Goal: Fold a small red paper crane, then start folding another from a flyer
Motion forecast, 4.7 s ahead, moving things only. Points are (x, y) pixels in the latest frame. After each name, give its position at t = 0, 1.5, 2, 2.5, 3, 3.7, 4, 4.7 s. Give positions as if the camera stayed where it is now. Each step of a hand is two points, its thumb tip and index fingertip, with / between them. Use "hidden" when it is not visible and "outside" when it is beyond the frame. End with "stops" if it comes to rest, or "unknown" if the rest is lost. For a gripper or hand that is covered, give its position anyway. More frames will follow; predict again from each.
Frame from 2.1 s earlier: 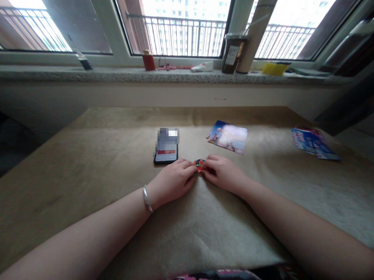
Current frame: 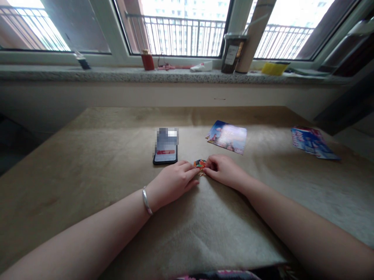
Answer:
left hand: (198, 181)/(202, 171) (198, 179)/(203, 172) (196, 179)/(203, 171) (197, 179)/(202, 171) (197, 179)/(202, 173) (195, 175)/(196, 175) (195, 177)/(195, 175) (196, 177)/(203, 170)
right hand: (204, 170)/(209, 171) (207, 169)/(209, 171) (205, 170)/(204, 171) (205, 171)/(205, 173) (206, 171)/(207, 173) (212, 171)/(210, 174) (214, 171)/(212, 173) (209, 169)/(208, 170)

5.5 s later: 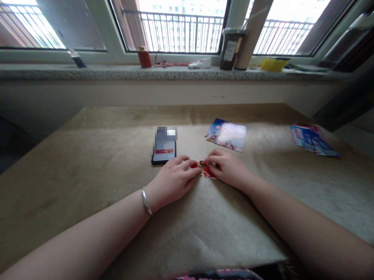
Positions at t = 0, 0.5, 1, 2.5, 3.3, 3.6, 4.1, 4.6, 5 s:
left hand: (196, 178)/(204, 171) (198, 184)/(208, 179) (197, 182)/(204, 175) (194, 173)/(197, 171) (194, 176)/(198, 174) (195, 177)/(199, 173) stops
right hand: (208, 166)/(203, 166) (208, 169)/(204, 168) (213, 166)/(206, 167) (202, 174)/(201, 174) (201, 171)/(201, 173) (202, 170)/(205, 172) (202, 167)/(204, 169) (203, 166)/(206, 168) (203, 166)/(209, 168)

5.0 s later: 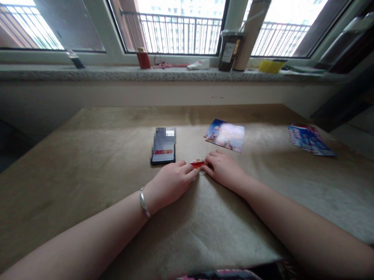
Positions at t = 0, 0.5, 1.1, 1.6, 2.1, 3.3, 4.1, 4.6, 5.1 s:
left hand: (193, 179)/(200, 172) (193, 179)/(200, 170) (192, 178)/(199, 172) (191, 178)/(200, 170) (191, 178)/(200, 171) (186, 177)/(193, 175) (191, 178)/(196, 174) (193, 176)/(199, 173) (192, 177)/(199, 172)
right hand: (201, 167)/(207, 168) (202, 166)/(207, 167) (203, 167)/(205, 166) (207, 169)/(204, 174) (206, 171)/(202, 173) (213, 171)/(209, 175) (211, 172)/(207, 175) (212, 169)/(207, 172) (204, 170)/(199, 162)

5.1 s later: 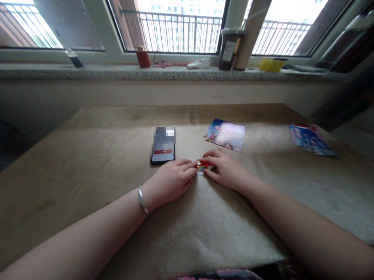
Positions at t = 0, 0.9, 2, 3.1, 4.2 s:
left hand: (192, 177)/(199, 173) (192, 175)/(197, 163) (189, 170)/(197, 167) (191, 173)/(198, 171) (190, 179)/(197, 175)
right hand: (204, 170)/(199, 162) (205, 172)/(202, 162) (207, 168)/(205, 170) (202, 172)/(198, 173) (202, 172)/(202, 172)

